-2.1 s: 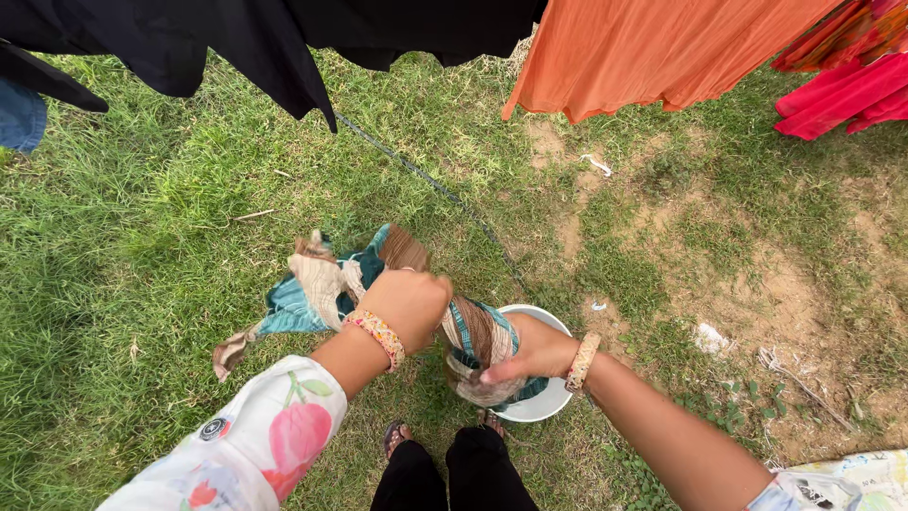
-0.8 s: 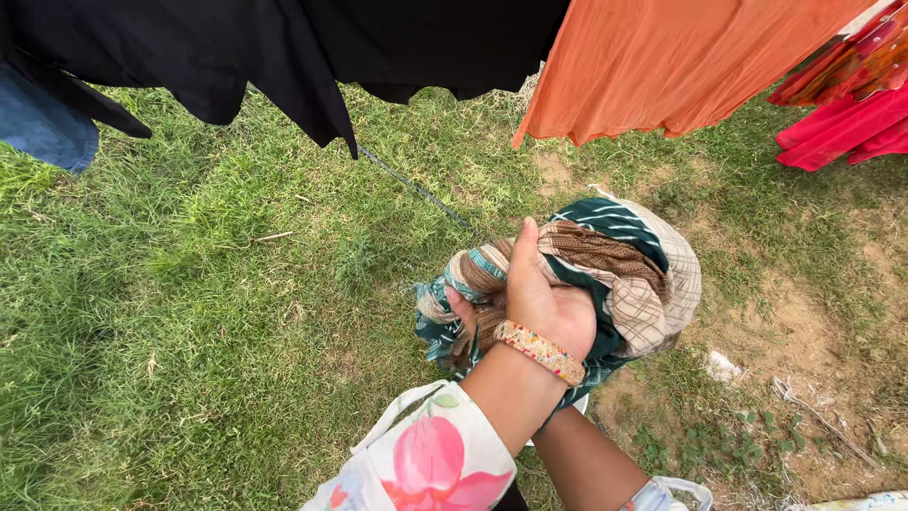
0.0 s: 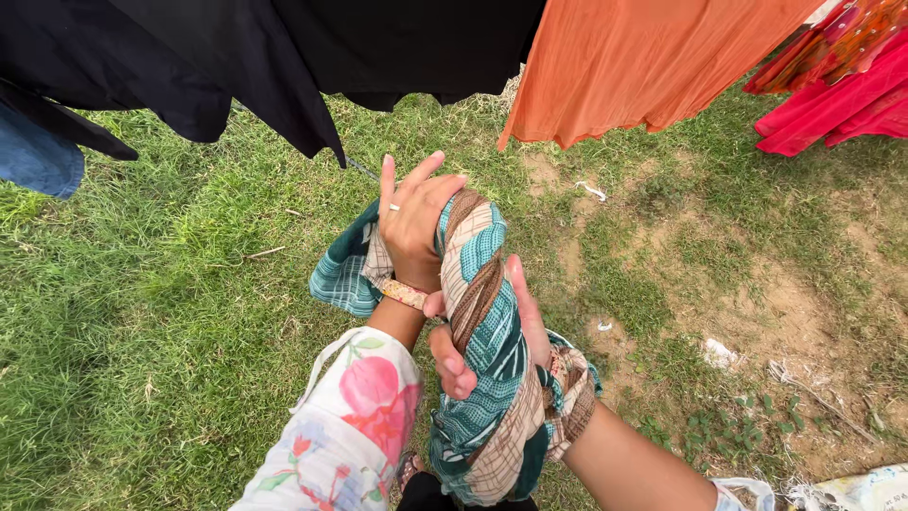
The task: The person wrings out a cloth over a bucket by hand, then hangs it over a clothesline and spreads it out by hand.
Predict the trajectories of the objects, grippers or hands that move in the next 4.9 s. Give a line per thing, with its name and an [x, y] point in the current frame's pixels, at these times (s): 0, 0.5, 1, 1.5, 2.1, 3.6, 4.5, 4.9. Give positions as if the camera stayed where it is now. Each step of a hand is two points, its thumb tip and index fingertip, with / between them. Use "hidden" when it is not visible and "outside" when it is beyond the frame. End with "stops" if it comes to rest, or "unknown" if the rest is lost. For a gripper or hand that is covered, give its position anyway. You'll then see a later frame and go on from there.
teal, brown and beige patterned cloth: [482, 319] [461, 280] [487, 293] [476, 286] [472, 239] [496, 232] [522, 284] [598, 314]
left hand: [465, 197]/[463, 178] [391, 273]/[399, 254] [502, 346]/[495, 322] [477, 312]/[481, 312] [431, 203]/[436, 167] [444, 241]/[442, 221] [554, 318]/[553, 301] [477, 277]/[548, 303]
right hand: [518, 263]/[435, 316] [514, 330]/[509, 305] [500, 228]/[500, 216] [485, 208]/[499, 167] [532, 318]/[495, 268] [548, 262]/[540, 232] [493, 207]/[514, 193] [539, 210]/[567, 187]

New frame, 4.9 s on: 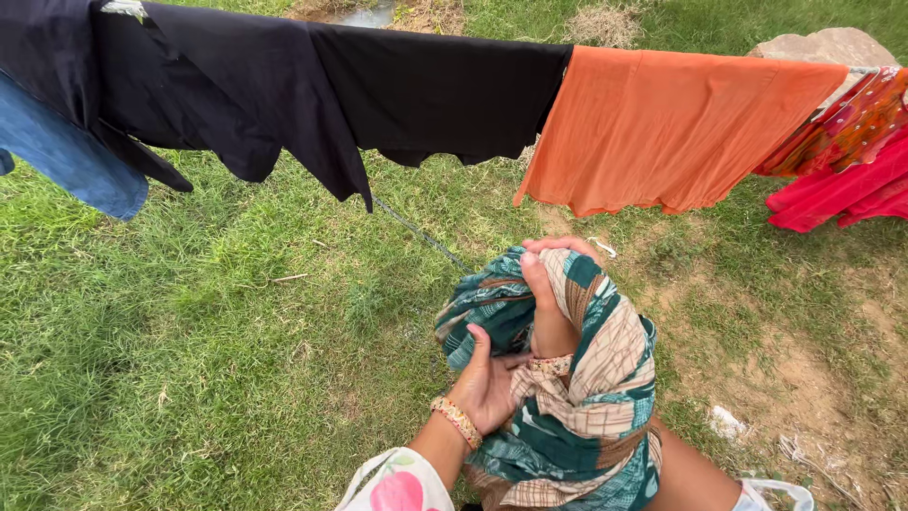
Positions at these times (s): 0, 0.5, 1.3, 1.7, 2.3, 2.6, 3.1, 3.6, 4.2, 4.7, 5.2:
teal, brown and beige patterned cloth: [582, 362] [522, 364] [500, 341] [541, 362] [572, 376] [572, 376] [572, 384] [539, 359] [521, 371] [498, 365] [498, 365]
left hand: [476, 319]/[542, 351] [492, 261]/[496, 271] [528, 285]/[529, 286] [568, 302]/[568, 305] [614, 304]/[613, 307] [607, 316]/[606, 321] [600, 353]/[599, 353] [588, 383]/[557, 389] [520, 383]/[531, 371] [490, 337]/[489, 334] [485, 357]/[469, 331]
right hand: [528, 262]/[553, 245] [491, 345]/[500, 327] [538, 329]/[569, 305] [578, 338]/[526, 366] [625, 339]/[569, 350] [615, 347]/[568, 354] [606, 372]/[576, 367] [599, 324]/[542, 335] [549, 345]/[519, 350] [502, 385]/[491, 378] [475, 404]/[484, 398]

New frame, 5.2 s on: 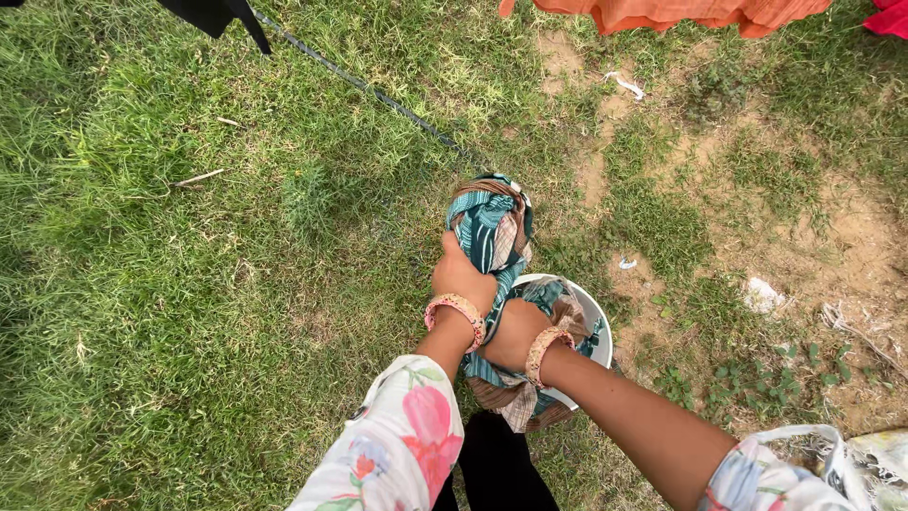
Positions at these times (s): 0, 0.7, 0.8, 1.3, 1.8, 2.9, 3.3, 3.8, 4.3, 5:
teal, brown and beige patterned cloth: [502, 287] [498, 293] [490, 289] [469, 308] [471, 325] [483, 351] [459, 336] [470, 338] [459, 297] [458, 278]
left hand: [482, 277]/[454, 239] [392, 238]/[421, 250] [394, 270]/[410, 266] [465, 249]/[456, 234] [458, 271]/[453, 255] [421, 317]/[447, 279] [420, 349]/[434, 318] [457, 329]/[448, 304] [475, 337]/[473, 331] [476, 380]/[499, 360]
right hand: [474, 347]/[485, 335] [507, 306]/[466, 300] [509, 297]/[455, 295] [458, 338]/[458, 308] [458, 345]/[472, 327] [450, 344]/[447, 343] [462, 366]/[444, 341] [442, 301]/[439, 281] [442, 265]/[469, 240] [470, 355]/[444, 350]

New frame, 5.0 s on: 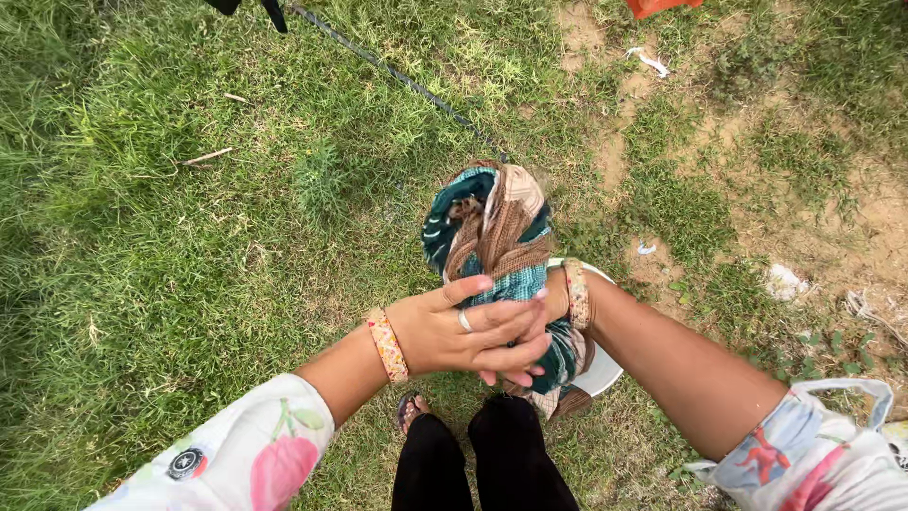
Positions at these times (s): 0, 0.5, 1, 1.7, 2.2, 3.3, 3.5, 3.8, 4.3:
teal, brown and beige patterned cloth: [497, 255] [493, 312] [532, 354] [603, 252] [506, 319] [550, 361] [632, 368] [689, 360] [579, 269]
left hand: [520, 361]/[549, 342] [432, 316]/[431, 306] [536, 350]/[541, 346] [527, 354]/[574, 333] [473, 301]/[477, 288] [564, 405]/[563, 392] [517, 343]/[595, 366] [507, 282]/[593, 270] [634, 316]/[626, 315]
right hand: [505, 336]/[475, 330] [512, 343]/[524, 304] [503, 276]/[509, 271] [525, 335]/[515, 323] [555, 369]/[511, 328] [532, 289]/[552, 275] [581, 283]/[613, 269] [649, 334]/[684, 314] [603, 461]/[597, 447]

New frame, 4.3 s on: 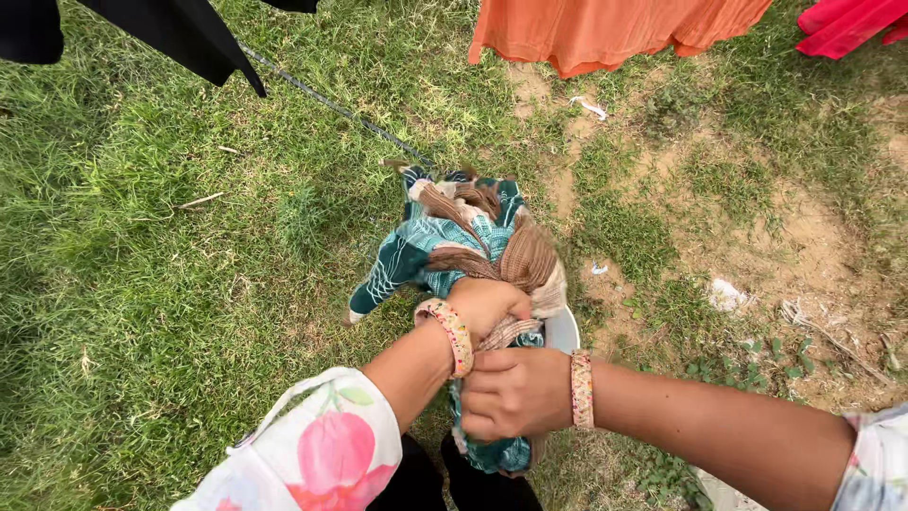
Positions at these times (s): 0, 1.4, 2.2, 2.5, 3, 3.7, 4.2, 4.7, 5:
teal, brown and beige patterned cloth: [475, 270] [400, 309] [354, 348] [312, 288] [168, 337] outside outside outside outside
left hand: [527, 308]/[525, 309] [456, 375]/[390, 319] [258, 234]/[279, 216] [315, 238]/[284, 208] outside/[16, 273] outside unknown
right hand: [490, 421]/[484, 409] [435, 315]/[408, 309] [406, 341]/[356, 362] [327, 394]/[305, 279] [121, 194]/[114, 207] outside outside unknown

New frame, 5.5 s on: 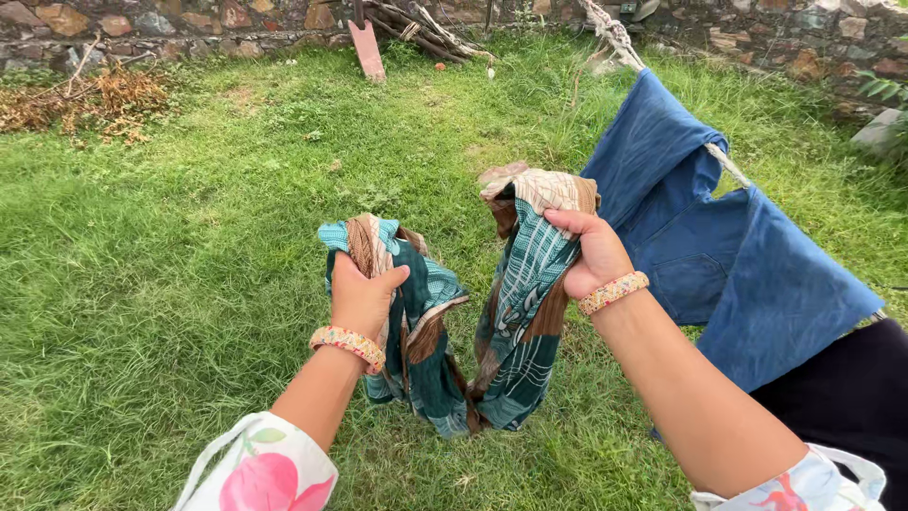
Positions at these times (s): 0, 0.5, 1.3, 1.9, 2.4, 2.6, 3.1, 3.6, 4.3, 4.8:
teal, brown and beige patterned cloth: [461, 334] [450, 198] [525, 48] outside outside outside outside outside [565, 24] [560, 14]
left hand: [406, 270]/[374, 246] [439, 149]/[408, 127] [522, 10]/outside outside outside outside outside outside outside outside
right hand: [550, 213]/[540, 205] [522, 98]/[514, 94] outside outside outside outside outside outside [595, 7]/[605, 20] outside

